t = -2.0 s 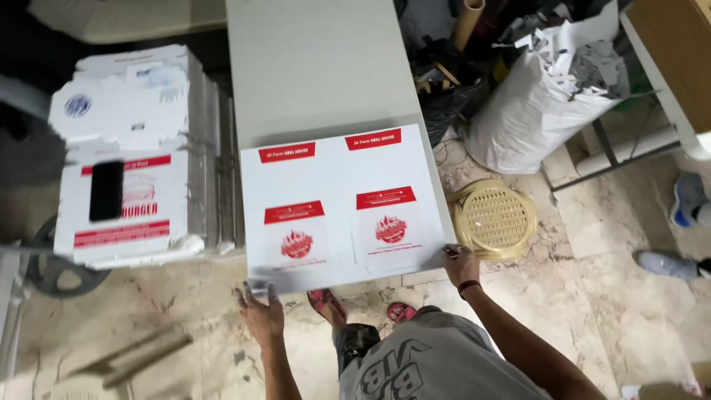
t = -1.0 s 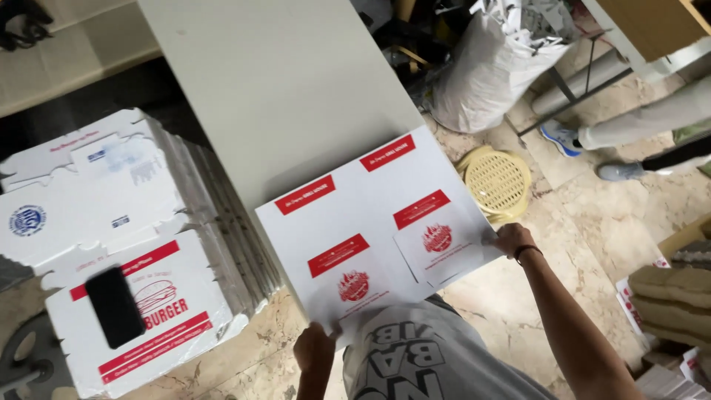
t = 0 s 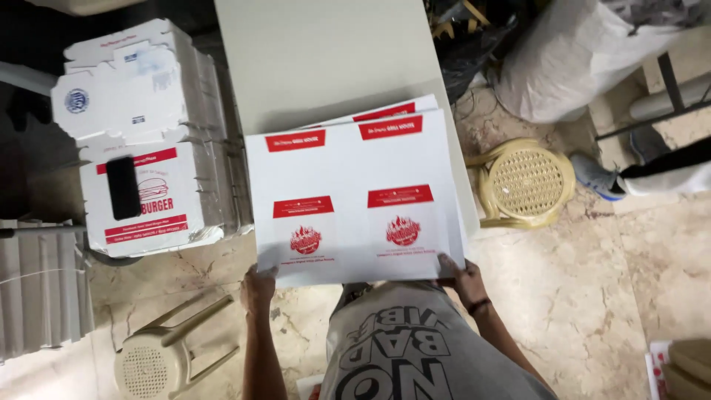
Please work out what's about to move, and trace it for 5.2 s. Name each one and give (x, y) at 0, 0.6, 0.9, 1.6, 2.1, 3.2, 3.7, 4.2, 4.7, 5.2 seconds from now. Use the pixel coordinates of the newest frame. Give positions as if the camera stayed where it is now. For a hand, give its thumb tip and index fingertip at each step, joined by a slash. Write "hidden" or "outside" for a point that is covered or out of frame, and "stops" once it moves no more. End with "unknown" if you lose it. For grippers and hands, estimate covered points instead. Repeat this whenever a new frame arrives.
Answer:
bunch of white die-cut box sheets with red Grill House print: (352, 200) (354, 231) (311, 242) (322, 190) (347, 224) (356, 234) stops
left hand: (275, 267)/(258, 265) (266, 315)/(256, 294) (125, 273)/(183, 252) (169, 253)/(177, 244) (287, 298)/(251, 282) (432, 287)/(448, 248) (440, 258)/(434, 212) (441, 227)/(435, 194) (444, 222)/(428, 184) (440, 220)/(426, 179)
right hand: (438, 253)/(439, 258) (473, 276)/(486, 255) (512, 210)/(484, 224) (534, 203)/(526, 211) (453, 286)/(455, 284) (443, 291)/(439, 314) (459, 279)/(465, 295) (464, 230)/(459, 251) (464, 226)/(454, 246) (477, 216)/(467, 244)

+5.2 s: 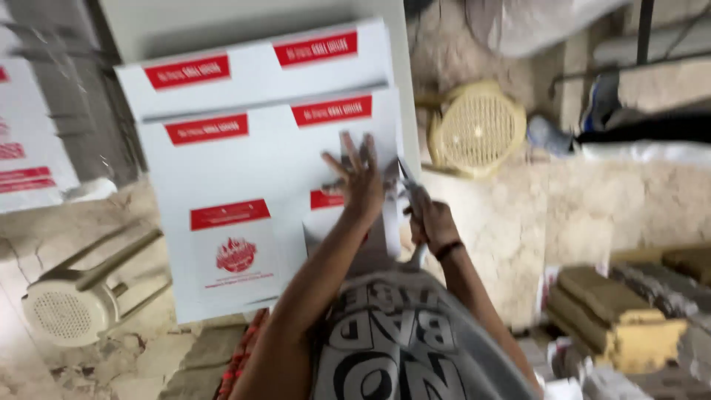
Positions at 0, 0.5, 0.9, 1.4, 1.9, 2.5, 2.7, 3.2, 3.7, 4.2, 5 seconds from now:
bunch of white die-cut box sheets with red Grill House print: (283, 200) (283, 198) (278, 198) (277, 199) (284, 195) (288, 188) (288, 187) (286, 186) (286, 190) (266, 199) (289, 196)
left hand: (379, 186)/(368, 137) (381, 191)/(390, 160) (372, 188)/(382, 164) (382, 185)/(391, 157) (342, 200)/(345, 179) (264, 258)/(263, 233) (265, 263)/(274, 224) (254, 257)/(269, 223) (248, 246)/(242, 225) (176, 264)/(184, 260) (195, 257)/(216, 261)
right hand: (419, 187)/(406, 215) (393, 153)/(397, 177) (388, 153)/(393, 167) (385, 140)/(395, 156) (440, 167)/(436, 176) (297, 275)/(296, 278) (286, 266)/(293, 279) (282, 267)/(290, 275) (229, 282)/(229, 282) (204, 292)/(225, 282) (224, 253)/(235, 263)

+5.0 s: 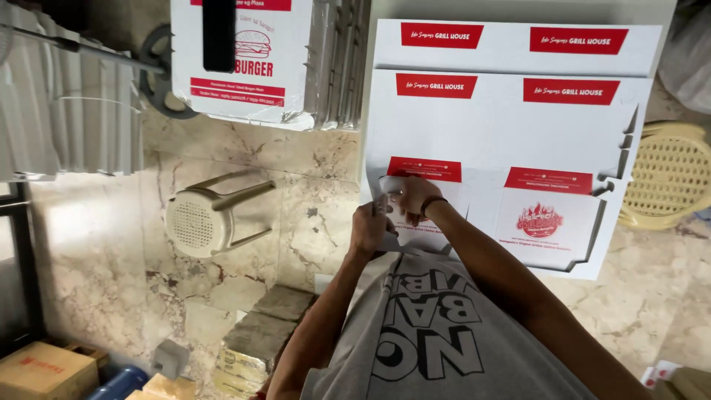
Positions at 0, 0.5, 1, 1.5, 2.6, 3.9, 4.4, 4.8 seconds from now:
bunch of white die-cut box sheets with red Grill House print: (491, 172) (486, 169) (471, 159) (478, 159) (481, 159) (459, 219) (469, 189) (476, 166)
left hand: (385, 202)/(396, 213) (368, 166)/(382, 188) (368, 173)/(383, 187) (373, 163)/(388, 180) (369, 147)/(386, 165) (399, 263)/(386, 233) unknown
right hand: (395, 210)/(401, 223) (371, 171)/(392, 189) (376, 161)/(390, 186) (383, 161)/(391, 182) (375, 138)/(384, 163) (433, 187)/(411, 187) unknown

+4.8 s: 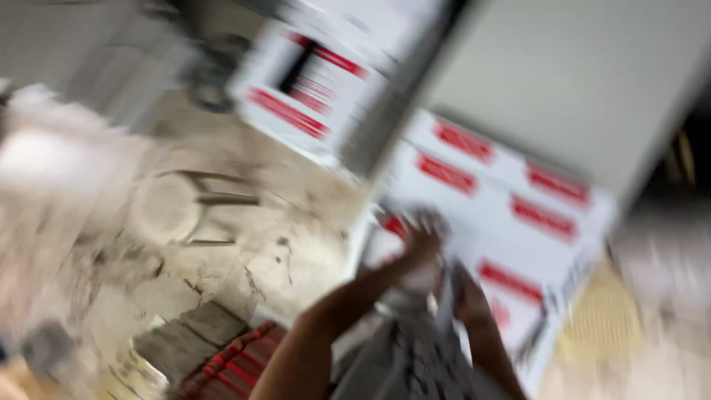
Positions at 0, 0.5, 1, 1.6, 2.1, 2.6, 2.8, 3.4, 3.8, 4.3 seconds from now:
bunch of white die-cut box sheets with red Grill House print: (461, 256) (474, 261) (481, 265) (475, 259) (470, 258) stops
left hand: (446, 242)/(434, 223) (451, 256)/(454, 208) (442, 253)/(448, 209) (450, 260)/(458, 219) (380, 293)/(358, 282) (440, 273)/(428, 274) (464, 272)/(446, 278) (465, 265)/(472, 297) (456, 269)/(455, 283) (476, 257)/(481, 284)
right hand: (452, 290)/(454, 275) (465, 265)/(439, 279) (489, 270)/(472, 290) (473, 266)/(453, 281) (473, 263)/(454, 279) (459, 270)/(441, 294) (458, 292)/(453, 315) (523, 286)/(501, 293) (478, 273)/(482, 288) (476, 276)/(481, 293)

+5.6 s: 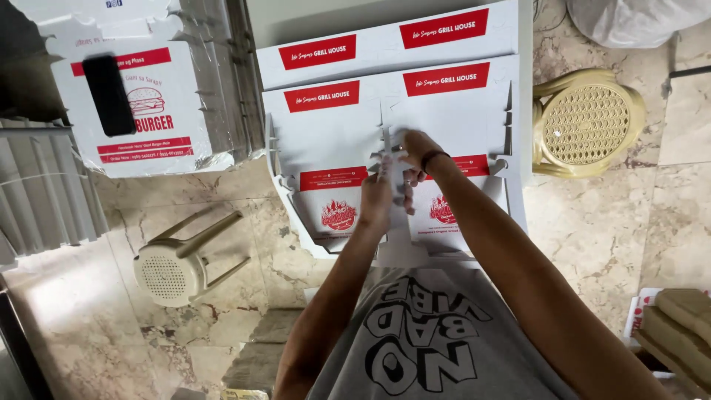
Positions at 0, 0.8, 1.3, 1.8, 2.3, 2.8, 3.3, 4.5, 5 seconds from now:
bunch of white die-cut box sheets with red Grill House print: (394, 164) (400, 170) (394, 166) (386, 200) (445, 220) (366, 182) (381, 165) (377, 145) (381, 142)
left hand: (383, 156)/(405, 180) (381, 282)/(373, 262) (407, 102)/(395, 59) (394, 142)/(384, 111) (275, 188)/(292, 165) (368, 247)/(374, 243) (283, 239)/(274, 227) (478, 202)/(480, 156) (478, 200)/(480, 156)
right hand: (396, 176)/(407, 168) (445, 180)/(450, 205) (427, 237)/(415, 233) (418, 250)/(409, 245) (626, 319)/(611, 301) (367, 101)/(379, 41) (497, 232)/(495, 226) (504, 206)/(508, 199) (515, 216)/(513, 208)

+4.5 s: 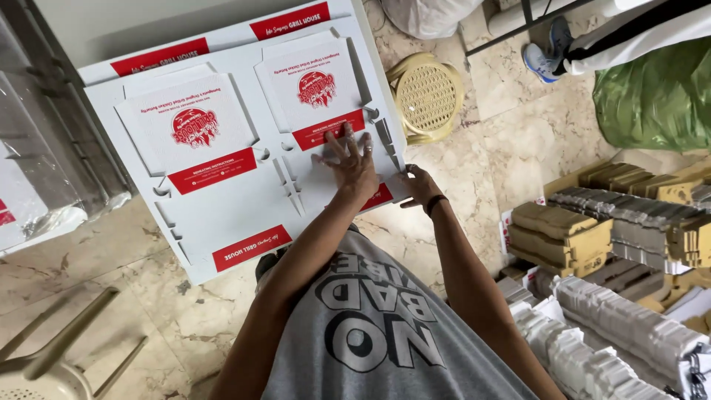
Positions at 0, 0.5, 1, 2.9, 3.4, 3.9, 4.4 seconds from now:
bunch of white die-cut box sheets with red Grill House print: (269, 152) (273, 147) (268, 147) hidden hidden (260, 122) (268, 143)
right hand: (398, 175)/(399, 169) (410, 180)/(406, 174) (388, 188)/(391, 193) unknown

